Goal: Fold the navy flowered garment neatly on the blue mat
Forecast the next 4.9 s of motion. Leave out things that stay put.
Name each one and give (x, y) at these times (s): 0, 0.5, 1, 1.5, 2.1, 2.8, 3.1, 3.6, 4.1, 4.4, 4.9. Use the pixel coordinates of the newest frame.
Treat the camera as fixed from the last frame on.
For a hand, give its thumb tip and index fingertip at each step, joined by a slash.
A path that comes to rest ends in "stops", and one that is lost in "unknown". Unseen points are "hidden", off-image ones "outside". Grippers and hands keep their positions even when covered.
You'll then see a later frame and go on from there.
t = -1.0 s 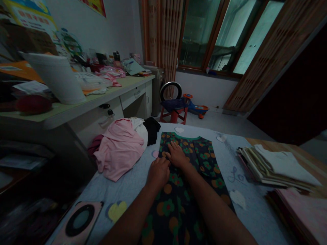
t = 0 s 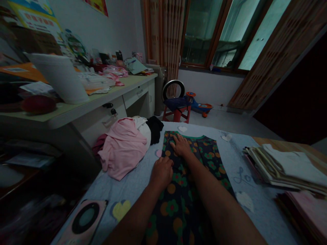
right hand: (170, 143)/(173, 136) (170, 148)/(170, 141) (167, 144)/(169, 136) (169, 143)/(170, 136) (172, 157)/(172, 147) (174, 160)/(170, 151) (169, 152)/(169, 144) (167, 148)/(171, 138) (167, 142)/(169, 134) (172, 137)/(172, 132) (203, 154)/(200, 148)

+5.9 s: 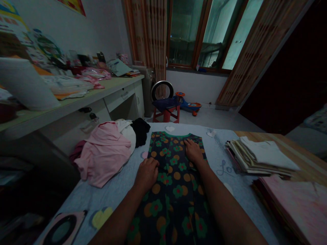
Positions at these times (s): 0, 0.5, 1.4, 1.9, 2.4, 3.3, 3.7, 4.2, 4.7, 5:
right hand: (186, 146)/(184, 141) (183, 144)/(183, 140) (187, 144)/(189, 138) (187, 144)/(196, 138) (189, 144)/(188, 144) (188, 153)/(187, 150) (186, 151)/(188, 146) (193, 148)/(195, 143) (198, 156)/(198, 151) (200, 163)/(201, 154)

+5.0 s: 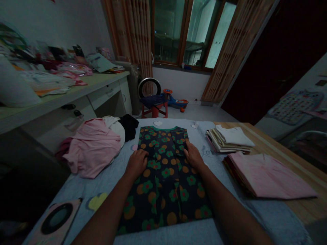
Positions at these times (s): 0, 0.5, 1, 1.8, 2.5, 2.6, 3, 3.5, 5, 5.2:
left hand: (146, 158)/(148, 156) (146, 158)/(148, 156) (146, 159)/(149, 155) (154, 184)/(153, 172) (163, 200)/(159, 181) (164, 203)/(160, 182) (164, 205)/(163, 185) (167, 209)/(168, 188) (155, 230)/(158, 223) (155, 231)/(158, 222)
right hand: (184, 150)/(185, 143) (185, 160)/(187, 150) (183, 170)/(184, 159) (181, 189)/(181, 172) (180, 195)/(180, 177) (180, 195)/(180, 177) (180, 201)/(179, 180) (176, 212)/(175, 187) (177, 204)/(179, 195) (178, 209)/(179, 197)

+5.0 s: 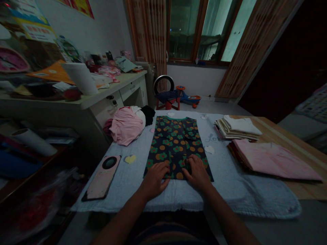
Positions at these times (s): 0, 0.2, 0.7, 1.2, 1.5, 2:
left hand: (168, 179)/(170, 174) (168, 179)/(170, 174) (148, 178)/(159, 170) (154, 174)/(159, 167) (151, 176)/(160, 168) (149, 176)/(158, 171)
right hand: (184, 168)/(186, 163) (184, 171)/(186, 164) (200, 179)/(194, 171) (197, 178)/(192, 169) (198, 176)/(191, 167) (195, 180)/(191, 175)

